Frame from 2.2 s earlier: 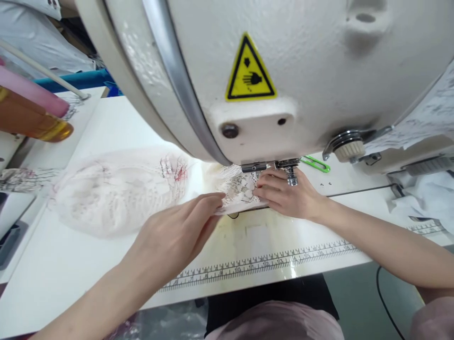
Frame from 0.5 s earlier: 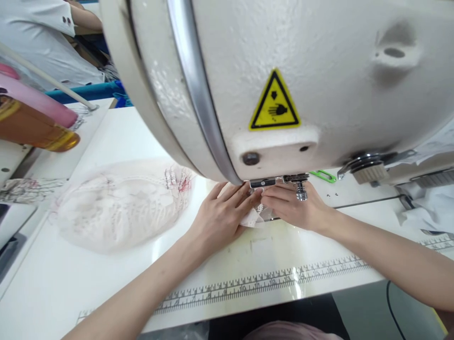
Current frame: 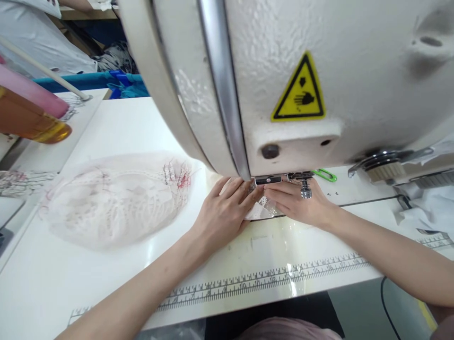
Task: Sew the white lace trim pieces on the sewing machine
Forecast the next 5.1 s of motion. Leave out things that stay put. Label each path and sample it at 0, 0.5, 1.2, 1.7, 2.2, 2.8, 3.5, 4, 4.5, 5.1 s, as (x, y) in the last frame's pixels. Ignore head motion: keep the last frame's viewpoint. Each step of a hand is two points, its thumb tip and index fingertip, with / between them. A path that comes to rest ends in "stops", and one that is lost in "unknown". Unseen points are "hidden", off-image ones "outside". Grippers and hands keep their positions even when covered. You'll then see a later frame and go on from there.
white lace piece: (260, 205) (251, 206) (251, 201) (253, 198) (254, 194) (256, 191) (249, 186) (244, 194) (250, 207) (248, 207)
left hand: (246, 208)/(263, 189) (237, 207)/(257, 192) (241, 206)/(253, 189) (247, 207)/(252, 187) (251, 207)/(257, 189) (251, 202)/(257, 186) (242, 198)/(248, 191) (243, 205)/(241, 212) (249, 219)/(257, 190) (248, 214)/(258, 190)
right hand: (276, 197)/(268, 197) (268, 199)/(256, 202) (267, 199)/(255, 204) (273, 196)/(262, 199) (279, 191)/(266, 190) (280, 187)/(268, 188) (268, 197)/(261, 203) (263, 215)/(260, 218) (261, 219)/(259, 222) (260, 217)/(258, 221)

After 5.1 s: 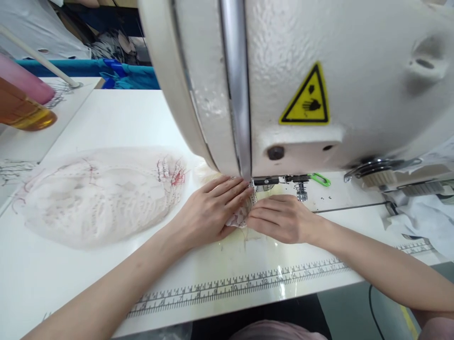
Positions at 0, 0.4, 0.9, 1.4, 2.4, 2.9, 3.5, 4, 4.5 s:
white lace piece: (243, 208) (245, 206) (248, 203) (253, 200) (249, 192) (250, 189) (246, 184) (233, 181) (224, 178)
left hand: (242, 214)/(254, 191) (244, 212)/(254, 188) (245, 210)/(252, 185) (246, 208)/(256, 190) (241, 201)/(244, 198) (242, 205)/(251, 189) stops
right hand: (255, 218)/(252, 222) (260, 214)/(254, 220) (266, 203)/(261, 209) (270, 196)/(269, 198) (261, 200)/(251, 205) (260, 206)/(257, 194) (267, 199)/(257, 188) (271, 197)/(258, 189) (263, 200)/(260, 185)

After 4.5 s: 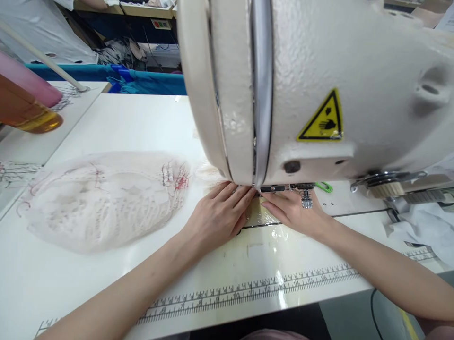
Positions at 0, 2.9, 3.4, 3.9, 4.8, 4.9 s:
white lace piece: (105, 200) hidden (114, 202) outside (264, 238) (264, 238)

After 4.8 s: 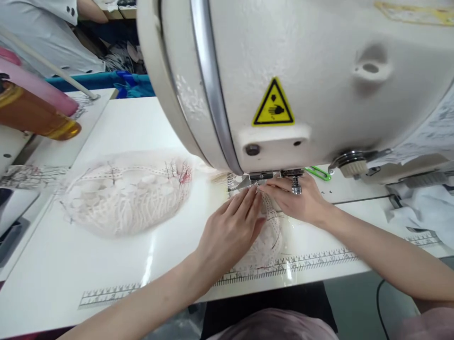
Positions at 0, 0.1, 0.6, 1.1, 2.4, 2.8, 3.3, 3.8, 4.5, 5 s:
white lace piece: (261, 225) (262, 225) (255, 218) (256, 219) (247, 197) (250, 199) (248, 199) (251, 201) (253, 202) (249, 203)
left hand: (260, 217)/(261, 195) (262, 216)/(263, 192) (254, 208)/(257, 187) (254, 208)/(258, 188) (228, 225)/(231, 223) (253, 215)/(255, 215) (243, 211)/(253, 212) (246, 213)/(256, 206) (250, 211)/(260, 199) (247, 212)/(250, 209)
right hand: (277, 189)/(261, 187) (279, 189)/(261, 184) (273, 187)/(261, 182) (273, 189)/(255, 179) (272, 214)/(265, 207) (268, 212)/(263, 208) (264, 210)/(262, 211) (264, 210)/(258, 209) (274, 196)/(264, 200) (261, 206)/(257, 208)

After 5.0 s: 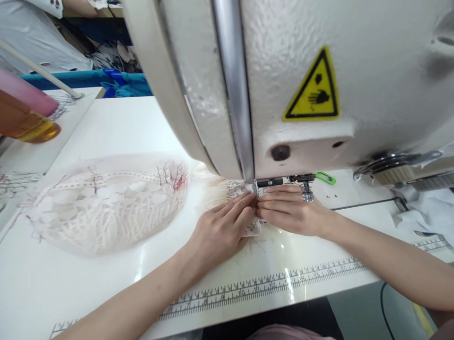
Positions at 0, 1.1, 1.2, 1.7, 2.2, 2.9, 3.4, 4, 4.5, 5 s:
white lace piece: (252, 210) (253, 207) (254, 208) (255, 202) (256, 200) (251, 196) (250, 195) (254, 197) (255, 196) (254, 193)
left hand: (251, 220)/(253, 217) (246, 213)/(255, 194) (248, 214)/(258, 193) (254, 212)/(261, 193) (251, 208)/(263, 195) (245, 209)/(255, 195) (244, 209)/(254, 193) (252, 208)/(256, 192) (255, 207)/(258, 191) (257, 206)/(261, 192)
right hand: (265, 213)/(261, 215) (271, 201)/(258, 203) (272, 200)/(259, 202) (270, 196)/(265, 198) (270, 190)/(267, 197) (265, 204)/(254, 208) (266, 203)/(256, 207) (271, 200)/(260, 204) (274, 195)/(264, 200) (273, 188)/(265, 194)

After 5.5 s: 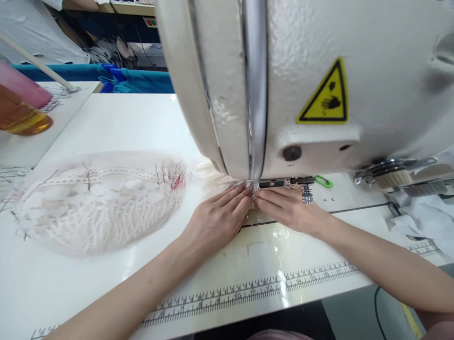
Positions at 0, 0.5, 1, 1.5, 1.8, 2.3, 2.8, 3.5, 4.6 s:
white lace piece: (250, 191) (250, 192) (251, 191) (251, 191) (252, 191) (250, 188) (248, 187) (239, 182) (226, 176)
left hand: (247, 207)/(252, 204) (244, 207)/(253, 197) (244, 207)/(252, 196) (251, 210)/(253, 195) (255, 211)/(256, 194) (257, 209)/(258, 192) (256, 210)/(260, 194) (253, 208)/(255, 193) (251, 203)/(252, 188)
right hand: (267, 202)/(254, 206) (266, 204)/(250, 207) (268, 201)/(255, 204) (258, 211)/(259, 205) (260, 209)/(262, 201) (264, 202)/(263, 194) (266, 203)/(260, 191) (258, 210)/(258, 192) (265, 199)/(264, 192)

